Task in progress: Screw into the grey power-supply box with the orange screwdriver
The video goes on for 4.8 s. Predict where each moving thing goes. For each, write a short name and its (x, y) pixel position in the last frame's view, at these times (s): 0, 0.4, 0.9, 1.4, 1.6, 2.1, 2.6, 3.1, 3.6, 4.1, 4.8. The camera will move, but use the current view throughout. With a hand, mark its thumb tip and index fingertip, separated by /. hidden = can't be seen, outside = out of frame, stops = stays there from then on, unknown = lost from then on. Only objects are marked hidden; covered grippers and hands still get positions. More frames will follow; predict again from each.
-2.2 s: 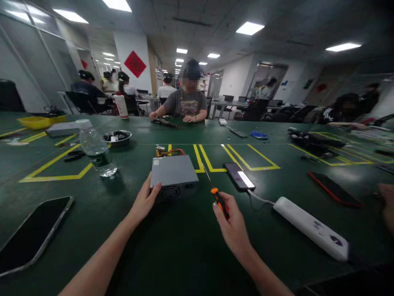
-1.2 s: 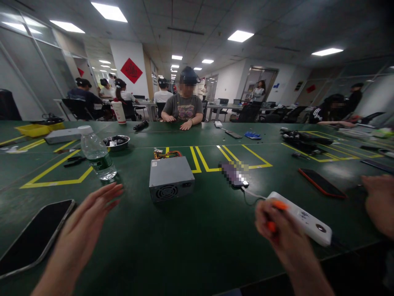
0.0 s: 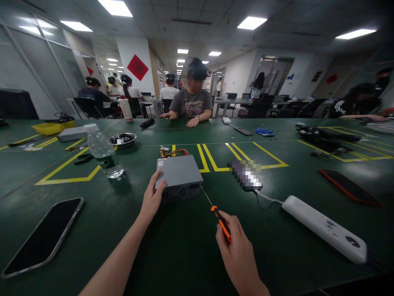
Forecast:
left hand: (163, 180)/(160, 168) (169, 187)/(177, 181) (172, 189)/(178, 181) stops

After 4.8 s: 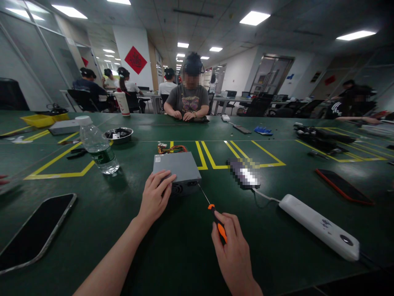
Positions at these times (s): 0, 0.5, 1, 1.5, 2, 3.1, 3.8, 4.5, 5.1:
orange and black screwdriver: (212, 210) (209, 209) (206, 209) (206, 209) (204, 210) (206, 209) (206, 208) (208, 210) (195, 210)
left hand: (170, 185)/(176, 176) (168, 184)/(176, 176) (168, 184)/(175, 176) (168, 184)/(175, 176) (169, 184)/(175, 176) (169, 184)/(175, 176) (184, 183)/(181, 175) (192, 182)/(185, 175) (176, 185)/(179, 171)
right hand: (218, 224)/(214, 213) (214, 226)/(211, 209) (209, 225)/(206, 212) (210, 221)/(207, 212) (207, 225)/(205, 214) (210, 224)/(207, 209) (208, 220)/(206, 208) (210, 223)/(208, 210) (199, 223)/(196, 211)

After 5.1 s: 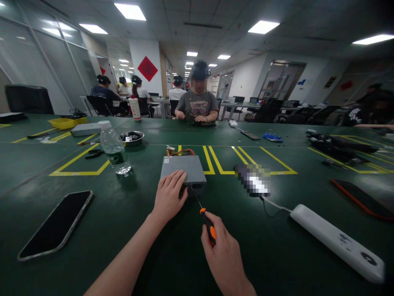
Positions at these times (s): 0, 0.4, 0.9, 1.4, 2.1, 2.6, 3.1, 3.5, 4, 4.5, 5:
orange and black screwdriver: (204, 214) (200, 213) (200, 214) (195, 217) (199, 214) (197, 215) (197, 215) (199, 213) (196, 214) (198, 213) (213, 211)
right hand: (208, 226)/(204, 214) (207, 229)/(200, 213) (204, 240)/(194, 220) (194, 267)/(188, 239) (201, 256)/(203, 243) (199, 268)/(198, 238) (197, 258)/(194, 238) (199, 252)/(197, 234) (198, 258)/(193, 237) (200, 259)/(196, 233) (219, 245)/(210, 231)

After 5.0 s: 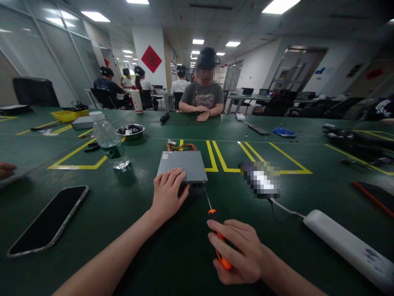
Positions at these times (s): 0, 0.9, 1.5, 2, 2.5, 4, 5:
orange and black screwdriver: (213, 216) (206, 218) (204, 218) (204, 219) (205, 218) (195, 219) (193, 221)
right hand: (218, 259)/(209, 241) (204, 284)/(198, 240) (202, 276)/(199, 243) (201, 278)/(201, 243) (201, 273)/(204, 245) (197, 272)/(191, 246) (193, 274)/(193, 253)

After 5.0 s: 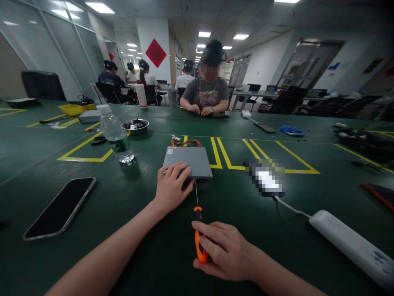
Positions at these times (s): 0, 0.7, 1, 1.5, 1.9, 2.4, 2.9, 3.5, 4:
right hand: (198, 265)/(199, 245) (193, 265)/(192, 245) (198, 263)/(193, 242) (198, 265)/(191, 241) (198, 265)/(193, 241) stops

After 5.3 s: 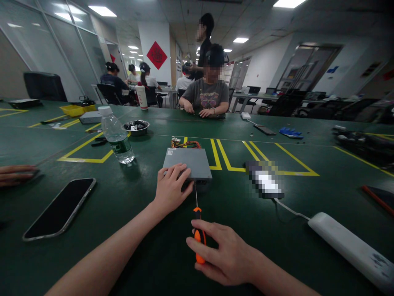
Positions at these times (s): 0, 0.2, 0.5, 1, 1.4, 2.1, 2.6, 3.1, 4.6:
orange and black screwdriver: (198, 215) (198, 216) (197, 216) (198, 215) (198, 215) (200, 214) (200, 216) (198, 215) (206, 215)
right hand: (199, 267)/(190, 242) (198, 269)/(196, 243) (198, 268)/(191, 242) (200, 267)/(191, 242) (201, 269)/(193, 240) (201, 270)/(197, 239) (197, 270)/(198, 240) (198, 269)/(197, 242) (210, 235)/(207, 225)

